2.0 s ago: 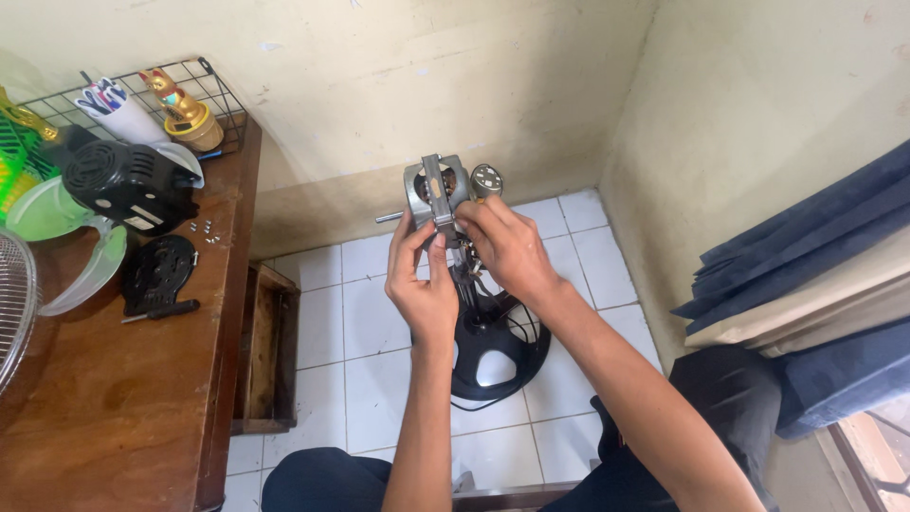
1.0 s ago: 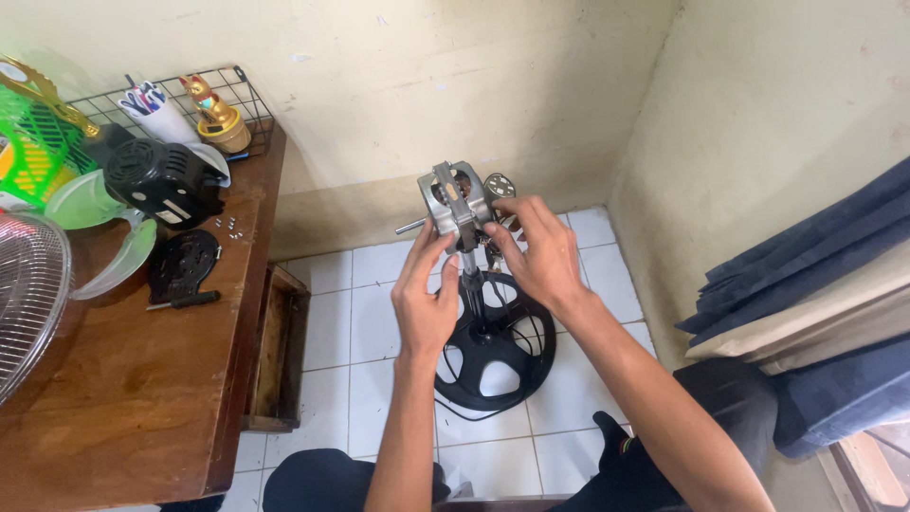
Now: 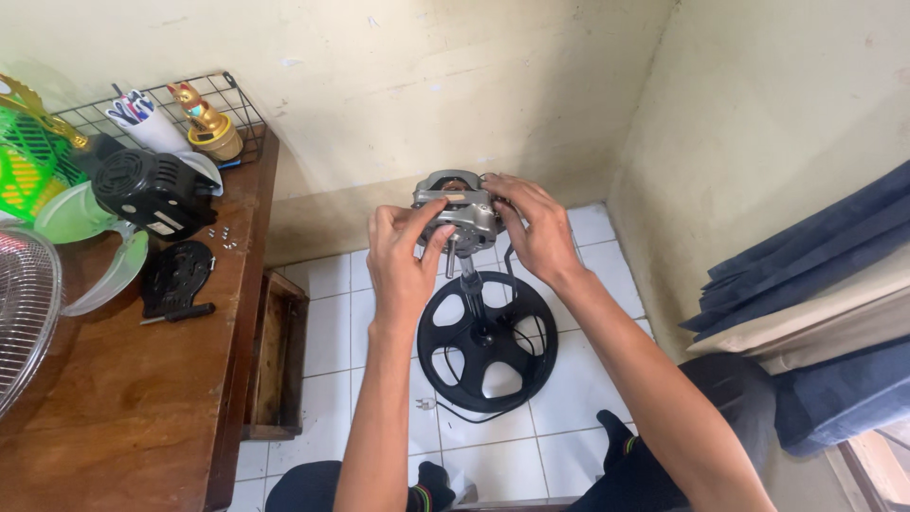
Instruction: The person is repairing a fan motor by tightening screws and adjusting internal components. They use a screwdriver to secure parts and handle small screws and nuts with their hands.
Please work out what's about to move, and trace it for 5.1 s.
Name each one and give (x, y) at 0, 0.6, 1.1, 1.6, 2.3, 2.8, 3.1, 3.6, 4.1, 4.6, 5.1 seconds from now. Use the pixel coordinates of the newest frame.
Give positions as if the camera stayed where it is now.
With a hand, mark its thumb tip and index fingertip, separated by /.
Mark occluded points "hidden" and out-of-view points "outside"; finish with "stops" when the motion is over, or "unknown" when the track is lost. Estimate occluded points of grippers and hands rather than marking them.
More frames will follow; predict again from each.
black-handled screwdriver: (181, 314) (181, 314) (181, 314) (181, 314) (181, 314) (184, 308) (181, 310) (235, 333) (385, 307) (472, 285) (538, 275)
left hand: (455, 229)/(442, 201) (451, 241)/(428, 203) (344, 326)/(318, 301) (208, 374)/(182, 363) (176, 351)/(154, 350) (175, 351)/(162, 351) (173, 348)/(162, 348) (177, 352)/(166, 351) (387, 333)/(380, 310) (489, 300)/(473, 283) (527, 276)/(523, 265)
right hand: (501, 204)/(488, 183) (505, 224)/(499, 174) (393, 312)/(379, 271) (268, 346)/(251, 317) (186, 325)/(179, 303) (196, 317)/(194, 293) (201, 311)/(203, 298) (260, 343)/(257, 330) (416, 335)/(411, 321) (504, 327)/(498, 309) (541, 318)/(537, 299)

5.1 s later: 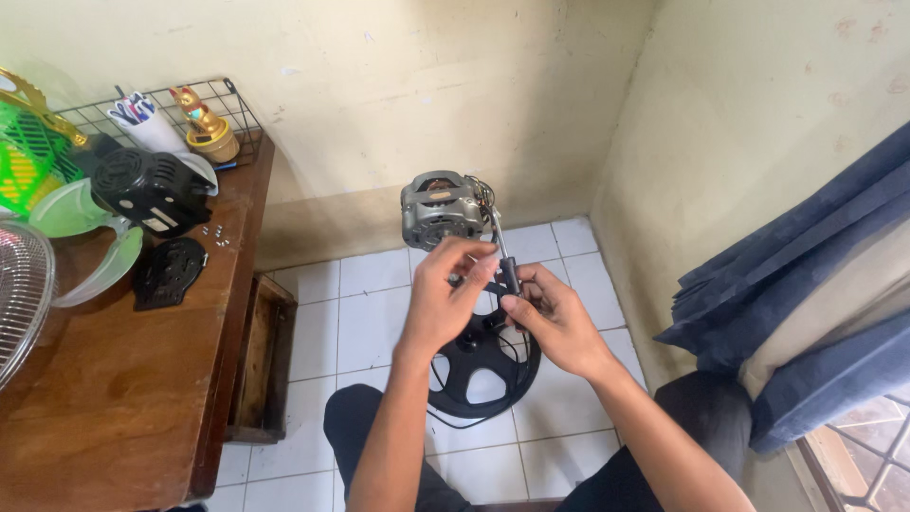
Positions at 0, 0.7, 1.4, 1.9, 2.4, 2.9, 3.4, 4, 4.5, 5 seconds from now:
black-handled screwdriver: (506, 263) (486, 242) (487, 245) (497, 235) (502, 231) (496, 229) (499, 229) (498, 228) stops
left hand: (493, 259)/(490, 250) (465, 166)/(463, 165) (464, 180)/(457, 183) (464, 173)/(461, 176) (463, 174)/(462, 183) (457, 177)/(458, 187) stops
right hand: (507, 301)/(505, 285) (485, 274)/(495, 258) (490, 276)/(499, 257) (498, 259)/(510, 247) (505, 255)/(516, 240) (500, 247)/(508, 237) (501, 248)/(512, 231) (495, 233)/(513, 234) (493, 238)/(505, 229) (492, 233)/(510, 215)

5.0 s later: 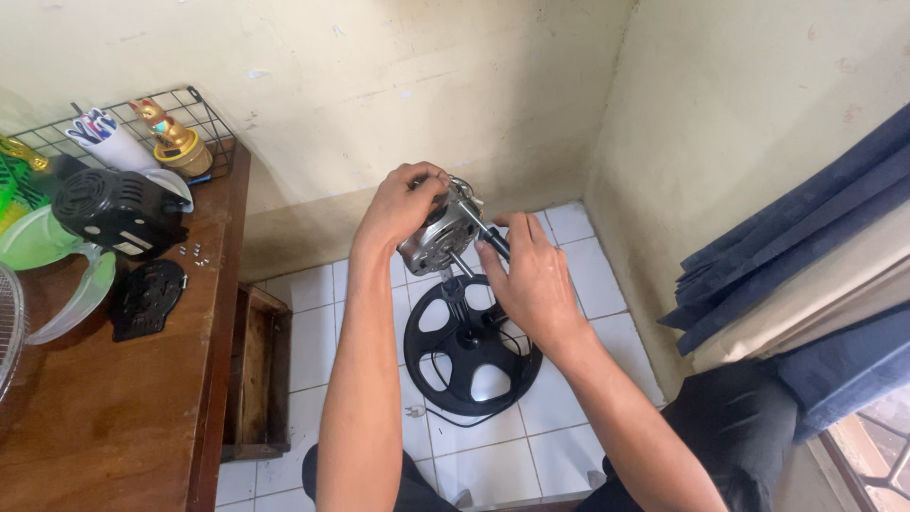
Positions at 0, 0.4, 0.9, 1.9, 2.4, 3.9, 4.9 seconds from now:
right hand: (485, 244)/(502, 223) (482, 255)/(479, 217) (489, 255)/(499, 222) (490, 249)/(485, 218) (495, 255)/(478, 205) (488, 240)/(478, 207) (492, 246)/(482, 214)

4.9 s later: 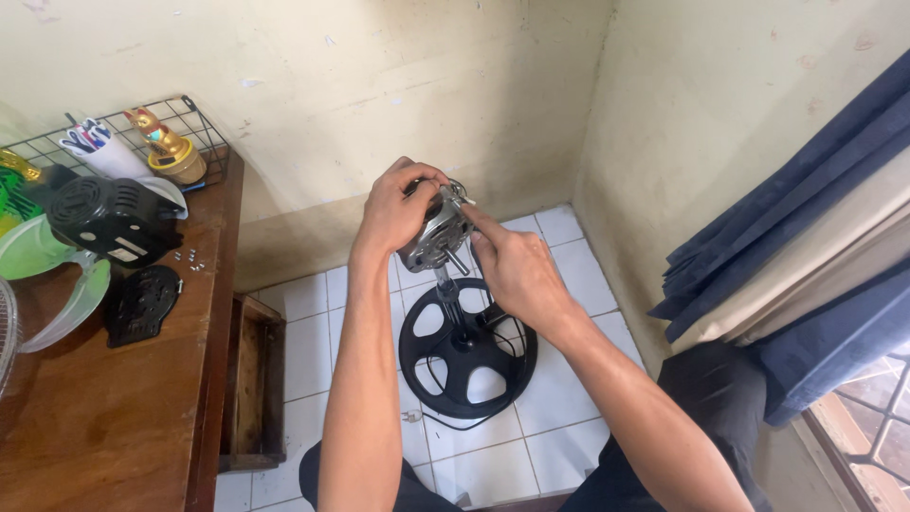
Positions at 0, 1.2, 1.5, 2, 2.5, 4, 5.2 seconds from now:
silver fan motor on its stand: (434, 229) (436, 232) (435, 229) (434, 233) (433, 229) (417, 220) (423, 222)
black-handled screwdriver: (476, 229) (483, 233) (480, 231) (475, 237) (481, 231) (458, 204) (459, 221)
left hand: (432, 184)/(443, 183) (433, 187)/(443, 186) (433, 185)/(440, 186) (433, 189)/(438, 190) (432, 181)/(439, 182) (431, 239)/(385, 204) (406, 226)/(393, 192)
right hand: (479, 239)/(469, 209) (477, 233)/(467, 202) (484, 244)/(478, 206) (478, 244)/(467, 208) (477, 239)/(467, 207) (432, 234)/(425, 182) (434, 236)/(440, 193)

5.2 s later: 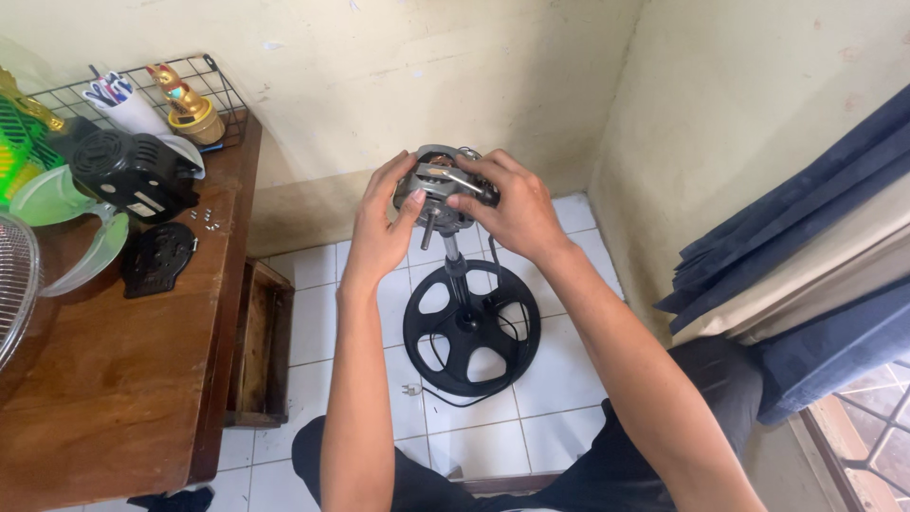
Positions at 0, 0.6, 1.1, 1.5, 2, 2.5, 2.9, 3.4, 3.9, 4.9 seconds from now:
black-handled screwdriver: (478, 189) (481, 169) (463, 179) (480, 166) (489, 157) (492, 160) (514, 168) (511, 244) (472, 294) (300, 319)
left hand: (423, 191)/(413, 156) (435, 196)/(405, 163) (433, 201)/(417, 167) (414, 189)/(413, 165) (432, 197)/(413, 157) (436, 197)/(411, 163) (428, 196)/(405, 160) (433, 260)/(415, 236) (478, 342)/(457, 297) (327, 358)/(305, 331)
right hand: (451, 202)/(460, 159) (459, 182)/(454, 144) (438, 184)/(454, 163) (451, 176)/(453, 145) (463, 168)/(456, 136) (464, 164)/(463, 135) (478, 179)/(498, 137) (499, 276)/(484, 239) (469, 319)/(461, 289) (322, 333)/(309, 309)

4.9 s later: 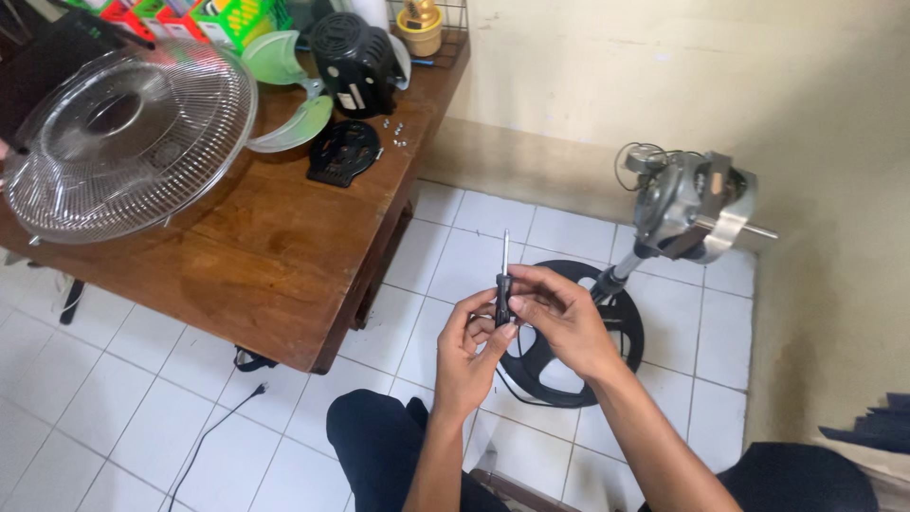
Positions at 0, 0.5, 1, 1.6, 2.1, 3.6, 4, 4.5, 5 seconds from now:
black-handled screwdriver: (503, 280) (376, 218) (342, 182) (355, 173) stops
long silver screw: (380, 154) (380, 154) (380, 154) (380, 154) (380, 154) (394, 146) (388, 155) (427, 226) (596, 314)
left hand: (512, 329)/(497, 292) (401, 263)/(380, 228) (358, 212)/(344, 194) (364, 199)/(352, 171) (362, 198)/(353, 169) (370, 191)/(349, 167) (360, 179)/(340, 157) (415, 229)/(416, 218) (589, 318)/(592, 309)
right hand: (517, 304)/(509, 273) (397, 238)/(382, 204) (369, 193)/(359, 159) (372, 184)/(368, 161) (374, 183)/(372, 171) (392, 147)/(395, 141) (389, 155)/(391, 152) (426, 233)/(431, 218) (601, 328)/(613, 314)

